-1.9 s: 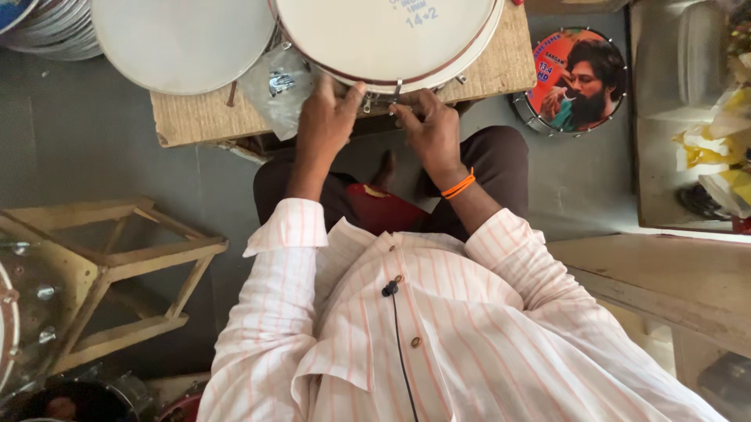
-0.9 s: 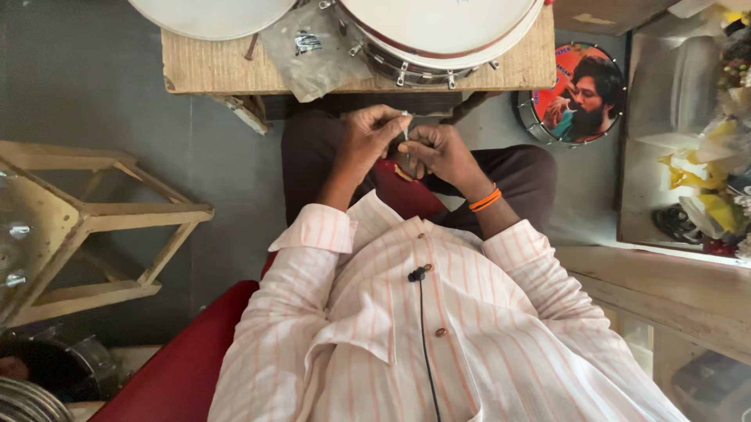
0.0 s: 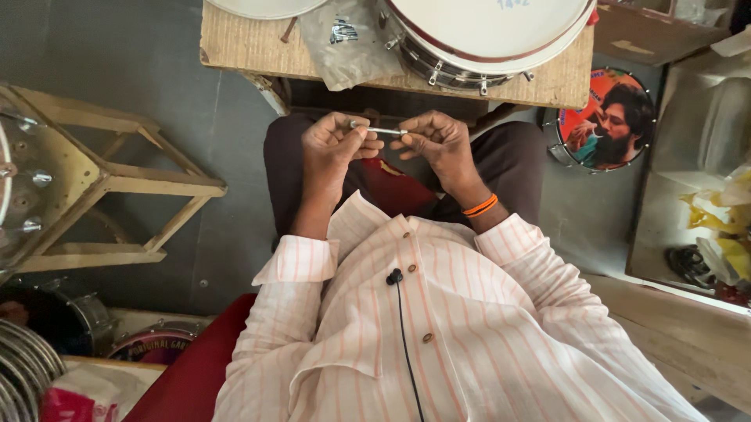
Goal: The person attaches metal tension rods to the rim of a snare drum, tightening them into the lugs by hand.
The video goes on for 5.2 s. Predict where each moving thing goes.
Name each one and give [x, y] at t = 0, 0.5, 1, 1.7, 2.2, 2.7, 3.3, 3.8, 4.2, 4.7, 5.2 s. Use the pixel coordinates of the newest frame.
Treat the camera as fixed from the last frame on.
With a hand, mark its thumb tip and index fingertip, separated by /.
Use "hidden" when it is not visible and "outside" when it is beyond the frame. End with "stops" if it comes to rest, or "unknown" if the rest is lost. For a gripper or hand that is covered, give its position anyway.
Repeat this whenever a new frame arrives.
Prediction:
snare drum with white head and red hoop: [487, 28] [487, 28] [487, 28] [487, 28] [487, 28] [487, 28] [487, 28] [487, 28] [487, 28] [487, 28] [439, 4]
metal tension rod: [380, 130] [389, 131] [397, 136] [396, 134] [325, 39] hidden hidden hidden hidden hidden hidden
clear plastic bag of small metal parts: [347, 45] [347, 45] [347, 45] [347, 45] [347, 45] [347, 45] [330, 52] [310, 51] [292, 30] [443, 23] [443, 23]
left hand: [364, 126]/[365, 126] [375, 133]/[376, 129] [381, 138]/[384, 134] [383, 136]/[386, 131] [320, 39]/[318, 35] [334, 45]/[287, 33] [310, 62]/[296, 47] [287, 40]/[281, 28] [272, 68]/[253, 57] [302, 40]/[280, 27] outside
right hand: [407, 135]/[403, 127] [416, 127]/[409, 124] [422, 121]/[415, 141] [420, 123]/[421, 149] [421, 142]/[417, 143] [460, 133]/[452, 130] [456, 142]/[450, 144] [453, 143]/[449, 145] [454, 148]/[449, 147] [512, 130]/[502, 132] [637, 79]/[629, 82]

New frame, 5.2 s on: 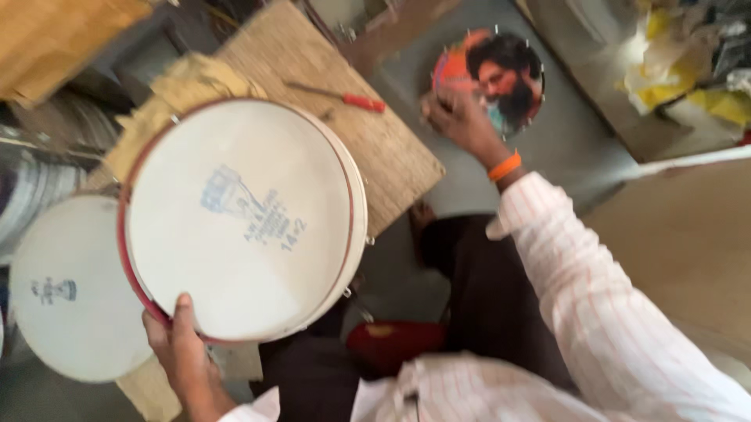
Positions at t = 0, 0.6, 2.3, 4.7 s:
snare drum with white head and red hoop: [242, 220] [263, 194] stops
left hand: [181, 295]/[161, 288] [178, 318]/[176, 306] [246, 107]/[235, 112] outside
right hand: [425, 105]/[424, 109] [463, 187]/[463, 188] [442, 33]/[446, 21] outside

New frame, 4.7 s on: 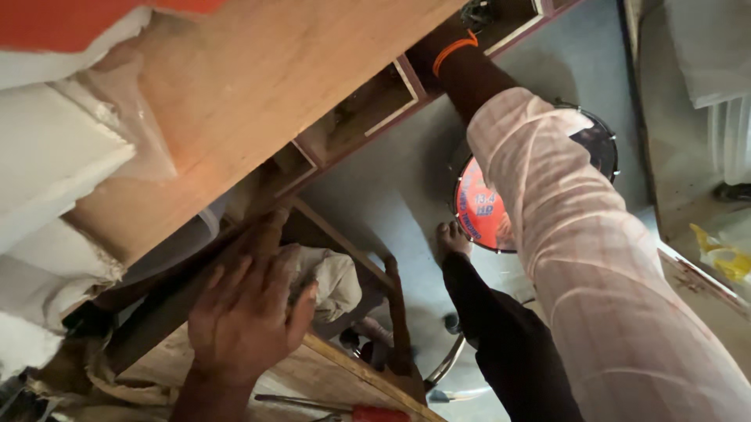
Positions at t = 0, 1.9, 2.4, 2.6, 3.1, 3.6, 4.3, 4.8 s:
bunch of metal tension rods: hidden hidden hidden hidden outside [498, 356] [474, 358] [474, 358]
left hand: [309, 278]/[291, 246] [317, 267]/[297, 236] [325, 291]/[301, 279] [353, 373]/[317, 368] outside outside outside outside
right hand: [400, 16]/[406, 11] [458, 56]/[458, 41] [438, 237]/[438, 220] [444, 237]/[445, 225] [582, 407]/[598, 393] [470, 304]/[478, 292] [489, 257]/[485, 244] outside/[482, 375]

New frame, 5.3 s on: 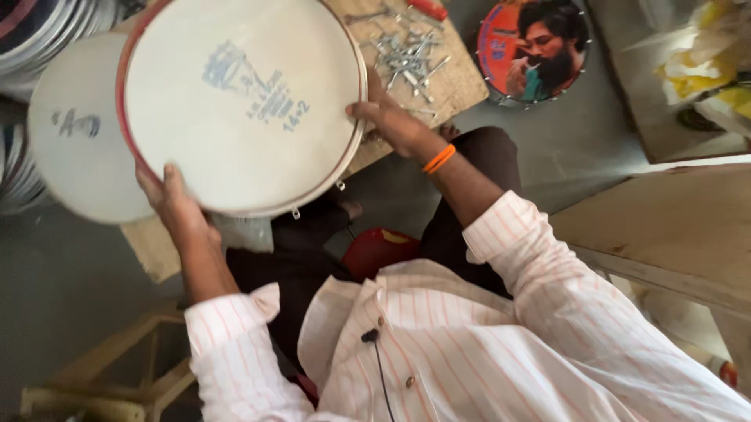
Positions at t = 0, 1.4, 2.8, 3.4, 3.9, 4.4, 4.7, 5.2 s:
snare drum with white head and red hoop: [243, 100] [222, 93] [213, 133] [192, 132] [221, 115] [212, 122] [211, 144] [221, 147]
metal tension rod: hidden hidden hidden hidden hidden [400, 73] [367, 104] [326, 127]
left hand: [175, 169]/[141, 154] [151, 128]/[144, 130] [134, 167]/[112, 149] [324, 169]/[308, 147] [320, 162]/[312, 152] [314, 162]/[304, 148] [312, 162]/[300, 149] [306, 160]/[301, 150]
right hand: [350, 113]/[368, 60] [323, 80]/[332, 52] [342, 64]/[345, 65] [416, 53]/[417, 53] [412, 80]/[417, 72] [402, 70]/[402, 73] [367, 118]/[367, 113] [327, 145]/[332, 137]

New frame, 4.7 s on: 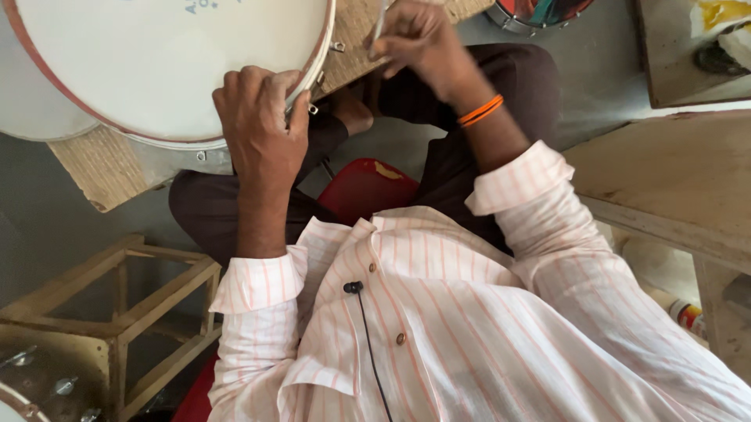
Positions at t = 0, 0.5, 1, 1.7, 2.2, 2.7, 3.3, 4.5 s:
snare drum with white head and red hoop: [174, 56] [185, 61] [187, 67] [172, 57] stops
metal tension rod: [379, 23] [328, 52] [335, 36] [342, 32] [346, 24] [332, 26] [335, 33] [332, 42]
left hand: [309, 94]/[295, 76] [303, 90]/[297, 78] [305, 85]/[302, 76] [326, 11]/[311, 6] [316, 13]/[309, 22] [301, 18]/[302, 28] [304, 16]/[304, 27] [320, 38]/[316, 28]
right hand: [378, 42]/[379, 36] [329, 74]/[335, 65] [337, 40]/[336, 35] [345, 44]/[353, 31] [361, 36]/[353, 24] [369, 33]/[361, 15] [363, 34]/[356, 49] [345, 50]/[348, 46]

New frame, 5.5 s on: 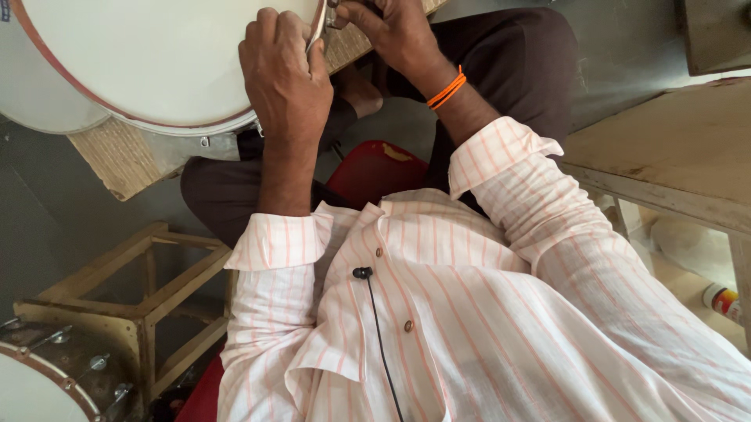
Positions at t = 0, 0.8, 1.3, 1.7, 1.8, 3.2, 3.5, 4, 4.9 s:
snare drum with white head and red hoop: [167, 49] [168, 56] [166, 43] [171, 47] [167, 45] [204, 63] stops
clear plastic bag of small metal parts: [190, 150] [190, 150] [190, 150] [190, 150] [190, 150] [190, 150] [167, 157] [170, 150] [173, 160]
metal tension rod: [332, 6] [332, 8] [332, 9] [338, 13] [339, 9] outside outside outside outside
left hand: [321, 39]/[304, 34] [320, 26]/outside [318, 24]/outside [319, 20]/outside [320, 21]/outside [194, 98]/[185, 94] [185, 99]/[187, 105] [168, 94]/[170, 99] [199, 90]/[169, 81]

